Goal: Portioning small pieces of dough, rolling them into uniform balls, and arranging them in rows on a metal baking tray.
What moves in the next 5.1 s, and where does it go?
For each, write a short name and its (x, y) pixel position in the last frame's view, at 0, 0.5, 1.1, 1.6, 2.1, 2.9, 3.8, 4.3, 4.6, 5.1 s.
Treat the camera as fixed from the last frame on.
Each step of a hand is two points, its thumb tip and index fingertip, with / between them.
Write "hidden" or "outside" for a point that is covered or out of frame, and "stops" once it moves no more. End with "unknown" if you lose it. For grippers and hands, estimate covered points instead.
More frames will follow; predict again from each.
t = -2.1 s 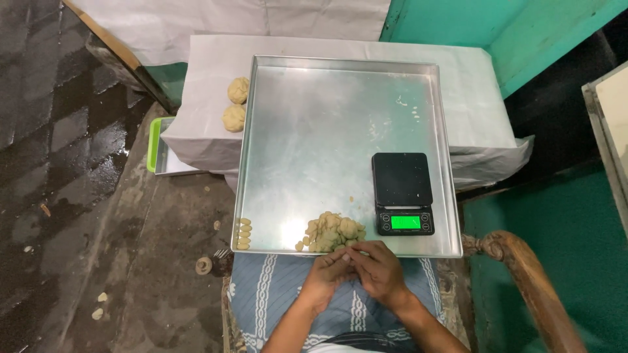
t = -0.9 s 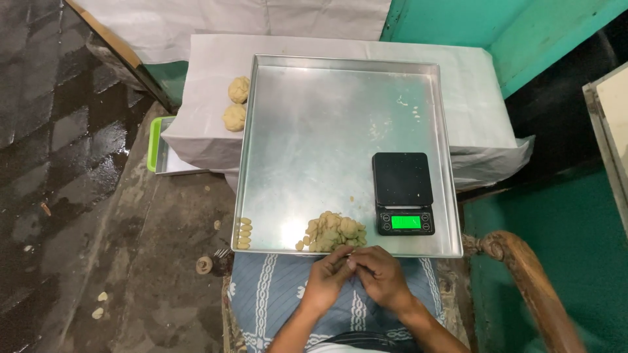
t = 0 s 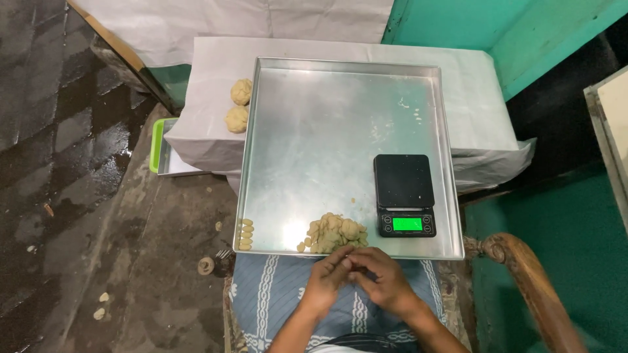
small oval dough piece: hidden hidden hidden (347, 249) (361, 248) hidden (345, 274) hidden hidden hidden
left hand: (350, 262)/(354, 248) (356, 264)/(361, 234) (340, 260)/(345, 218) (319, 225)/(353, 221) (353, 245)/(362, 232) (329, 250)/(347, 225) (339, 242)/(361, 242) (357, 257)/(363, 249) (356, 257)/(357, 247) (360, 262)/(367, 248)
right hand: (353, 273)/(349, 260) (363, 232)/(363, 204) (354, 256)/(362, 218) (357, 256)/(356, 226) (364, 252)/(358, 243) (362, 232)/(362, 200) (350, 275)/(344, 266) (361, 265)/(357, 253) (360, 262)/(356, 252) (369, 238)/(366, 217)

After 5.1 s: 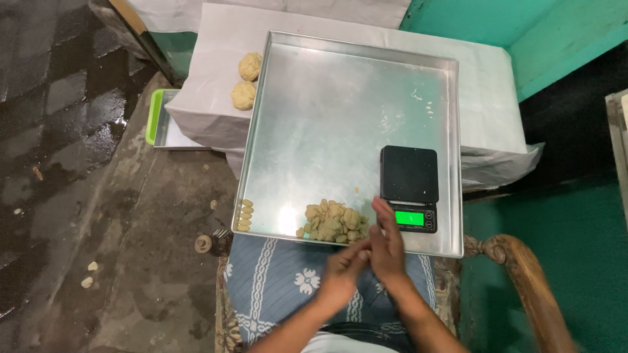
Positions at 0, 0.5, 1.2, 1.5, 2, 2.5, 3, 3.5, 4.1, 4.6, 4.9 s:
small oval dough piece: hidden hidden (323, 255) (294, 230) (254, 196) stops
left hand: (364, 252)/(372, 238) (325, 231)/(350, 217) (308, 229)/(332, 215) (296, 230)/(319, 217) (349, 257)/(349, 258) (350, 257)/(347, 259) (333, 228)/(333, 223) (344, 230)/(340, 219) (354, 238)/(353, 220) (353, 238)/(349, 223) (348, 235)/(344, 222)
right hand: (375, 228)/(373, 207) (334, 252)/(344, 212) (326, 260)/(323, 252) (314, 248)/(310, 244) (256, 196)/(257, 198) (263, 199)/(257, 193) (348, 228)/(351, 212) (352, 228)/(355, 213) (352, 228)/(353, 222) (357, 227)/(357, 217) (351, 233)/(351, 216)

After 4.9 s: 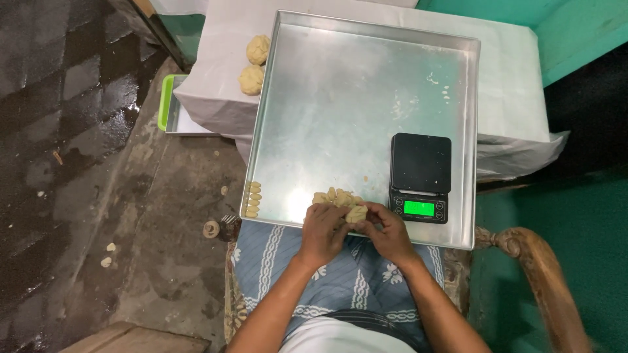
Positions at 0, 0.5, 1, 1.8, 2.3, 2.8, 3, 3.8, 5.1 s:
rough dough lump: (356, 214) (358, 216) (357, 212) (347, 221) (322, 210) (341, 215) (347, 204) hidden (342, 196)
small dough piece: hidden hidden hidden hidden (374, 221) (366, 223) (368, 218) (413, 192) (416, 176)
left hand: (353, 223)/(348, 210) (354, 220)/(354, 208) (349, 216)/(353, 202) (355, 221)/(353, 212) (330, 209)/(330, 202) (351, 213)/(349, 203) (354, 206)/(351, 190) (344, 206)/(343, 201) (345, 209)/(344, 204)
right hand: (355, 222)/(356, 205) (361, 221)/(360, 206) (354, 231)/(357, 209) (365, 229)/(363, 223) (381, 223)/(379, 217) (370, 226)/(370, 215) (373, 222)/(372, 212) (411, 196)/(414, 191) (380, 225)/(379, 224)

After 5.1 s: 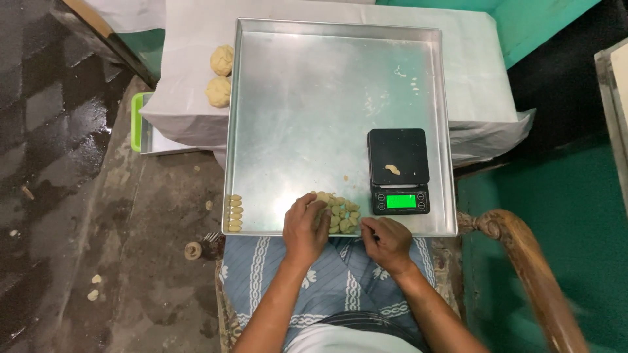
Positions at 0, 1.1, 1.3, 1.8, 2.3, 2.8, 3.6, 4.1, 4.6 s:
small dough piece: (392, 170) (392, 168) (389, 168) (346, 232) (343, 243) (346, 249) (351, 260) (348, 260) (345, 260)
left hand: (327, 211)/(325, 206) (328, 211)/(325, 206) (328, 211)/(325, 206) (344, 232)/(347, 227) (342, 241)/(350, 231) (341, 258)/(349, 244) (345, 253)/(355, 234) (350, 255)/(357, 243) (346, 257)/(340, 230)
right hand: (363, 223)/(362, 222) (396, 174)/(401, 171) (392, 173)/(398, 172) (350, 238)/(348, 231) (347, 246)/(350, 240) (346, 263)/(347, 255) (349, 266)/(345, 254) (349, 260)/(342, 249) (348, 262)/(341, 251)

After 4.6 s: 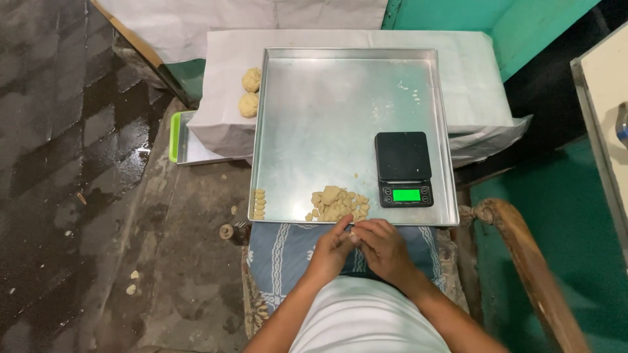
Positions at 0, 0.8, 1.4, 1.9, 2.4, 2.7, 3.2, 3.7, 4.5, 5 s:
small dough piece: (354, 237) hidden hidden hidden hidden (340, 226) (354, 227) stops
left hand: (356, 237)/(351, 216) (341, 222)/(341, 215) (342, 218)/(344, 196) (319, 208)/(329, 183) (323, 197)/(348, 188) (324, 198)/(347, 202) (355, 226)/(359, 214) (356, 225)/(352, 213) (353, 228)/(352, 224) (357, 232)/(354, 224)
right hand: (357, 239)/(350, 230) (343, 235)/(337, 222) (353, 189)/(350, 167) (349, 190)/(350, 162) (331, 206)/(335, 177) (343, 240)/(339, 213) (350, 237)/(349, 221) (349, 236)/(348, 222) (353, 235)/(351, 227) (356, 232)/(353, 226)

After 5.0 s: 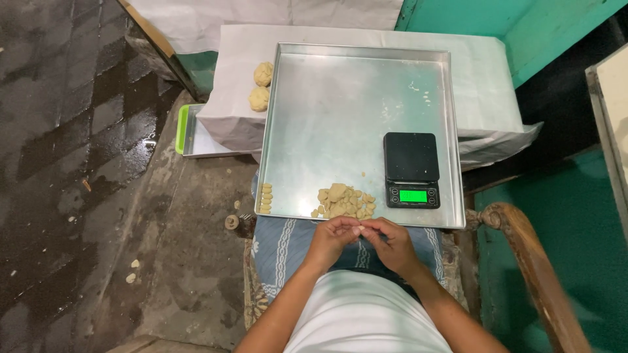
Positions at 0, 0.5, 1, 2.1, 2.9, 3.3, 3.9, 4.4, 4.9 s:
left hand: (362, 230)/(360, 222) (363, 229)/(359, 223) (360, 226)/(360, 221) (363, 227)/(361, 219) (361, 216)/(360, 193) (343, 203)/(353, 181) (331, 195)/(354, 195) (344, 211)/(352, 208) (364, 234)/(357, 218)
right hand: (362, 230)/(359, 223) (361, 233)/(360, 225) (362, 232)/(359, 222) (363, 232)/(361, 224) (368, 193)/(365, 174) (363, 197)/(368, 172) (330, 238)/(335, 205) (349, 248)/(348, 231) (359, 236)/(357, 224)

